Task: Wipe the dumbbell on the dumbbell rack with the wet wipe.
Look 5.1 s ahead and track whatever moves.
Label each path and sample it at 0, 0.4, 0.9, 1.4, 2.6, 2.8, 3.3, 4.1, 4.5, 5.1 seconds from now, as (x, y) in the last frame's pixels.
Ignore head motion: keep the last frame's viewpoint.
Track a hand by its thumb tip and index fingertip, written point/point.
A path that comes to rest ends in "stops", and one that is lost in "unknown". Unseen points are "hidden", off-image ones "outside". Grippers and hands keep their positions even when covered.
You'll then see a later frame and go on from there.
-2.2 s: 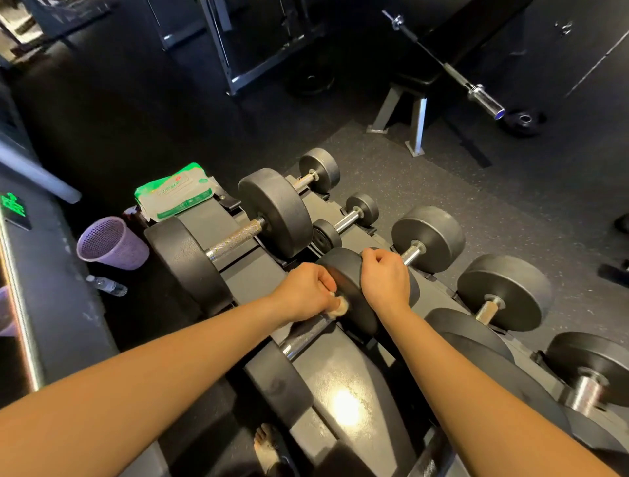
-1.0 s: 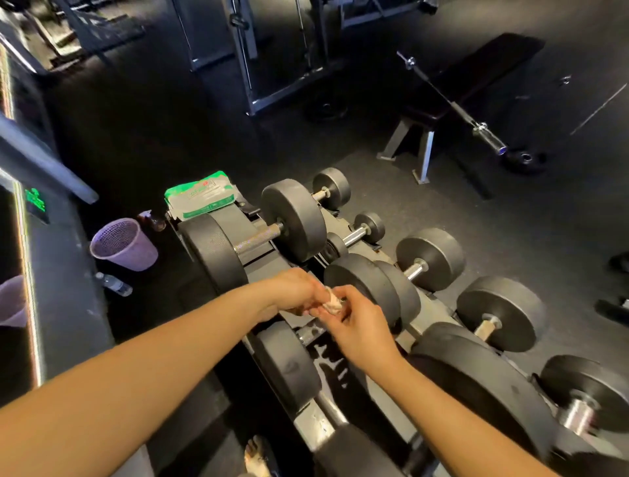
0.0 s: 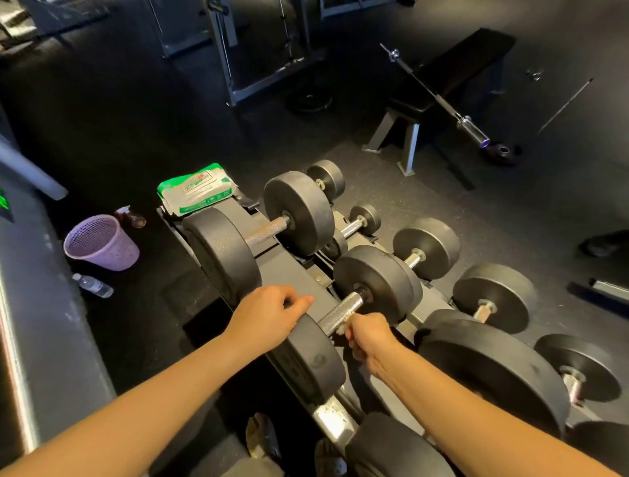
crumpled wet wipe: (345, 326) (333, 302) (294, 258) hidden (274, 229) (251, 244) (254, 237) (260, 227) (257, 233) (282, 239)
left hand: (311, 293)/(295, 319) (292, 270)/(285, 265) (222, 195)/(227, 204) (213, 204)/(224, 209) (209, 204)/(224, 209) (209, 204)/(225, 208) (210, 205)/(224, 207) (208, 207)/(220, 203) stops
right hand: (351, 325)/(340, 332) (332, 300)/(340, 301) (300, 253)/(309, 263) (240, 241)/(243, 241) (274, 230)/(276, 229) (244, 243)/(248, 246) (243, 233)/(244, 230) (257, 228)/(262, 228) (260, 233)/(263, 234) (279, 237)/(271, 231)

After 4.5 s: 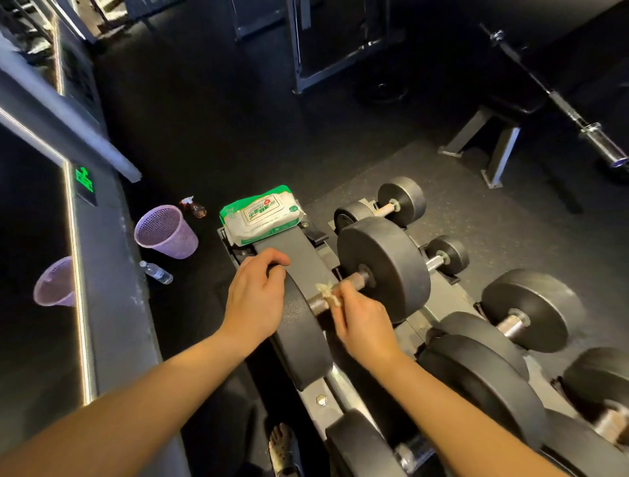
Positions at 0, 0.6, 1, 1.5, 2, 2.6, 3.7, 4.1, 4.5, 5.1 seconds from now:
crumpled wet wipe: (328, 295) (355, 296) (356, 296) (357, 296) (364, 282) (373, 283) (353, 275) (357, 270) (355, 271) (352, 275)
left hand: (275, 263)/(289, 259) (274, 262)/(290, 257) (274, 262)/(289, 258) (274, 262)/(290, 260) (334, 271)/(337, 264) (364, 272)/(360, 273) (355, 267)/(354, 279) (352, 270)/(350, 275) (354, 269)/(359, 276) (349, 275)/(350, 277)
right hand: (332, 297)/(336, 296) (352, 292)/(342, 285) (320, 326)/(311, 325) (351, 297)/(347, 296) (363, 289)/(347, 291) (409, 249)/(395, 256) (379, 227)/(379, 216) stops

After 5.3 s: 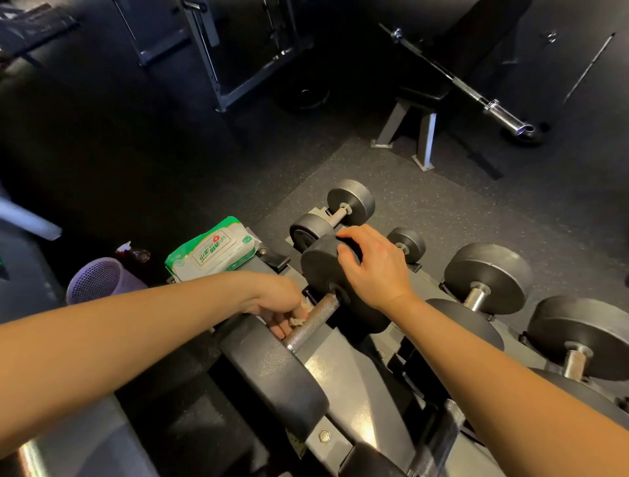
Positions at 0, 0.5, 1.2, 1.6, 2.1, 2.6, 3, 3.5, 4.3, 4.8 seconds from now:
crumpled wet wipe: (298, 319) (304, 320) (316, 317) (324, 316) (345, 306) (343, 310) (307, 352) (287, 333) (254, 300) outside
left hand: (299, 316)/(303, 324) (304, 315)/(297, 312) (301, 339)/(285, 331) (320, 301)/(318, 296) (282, 302)/(273, 318) (271, 298)/(263, 318) (272, 300)/(262, 319) (258, 296)/(262, 312) (205, 300)/(212, 287) outside
right hand: (342, 244)/(338, 234) (343, 243)/(341, 232) (344, 244)/(341, 233) (329, 321)/(332, 334) (342, 302)/(331, 311) (341, 315)/(333, 313) (298, 362)/(293, 381) (286, 317)/(290, 314) (261, 301)/(258, 311) outside

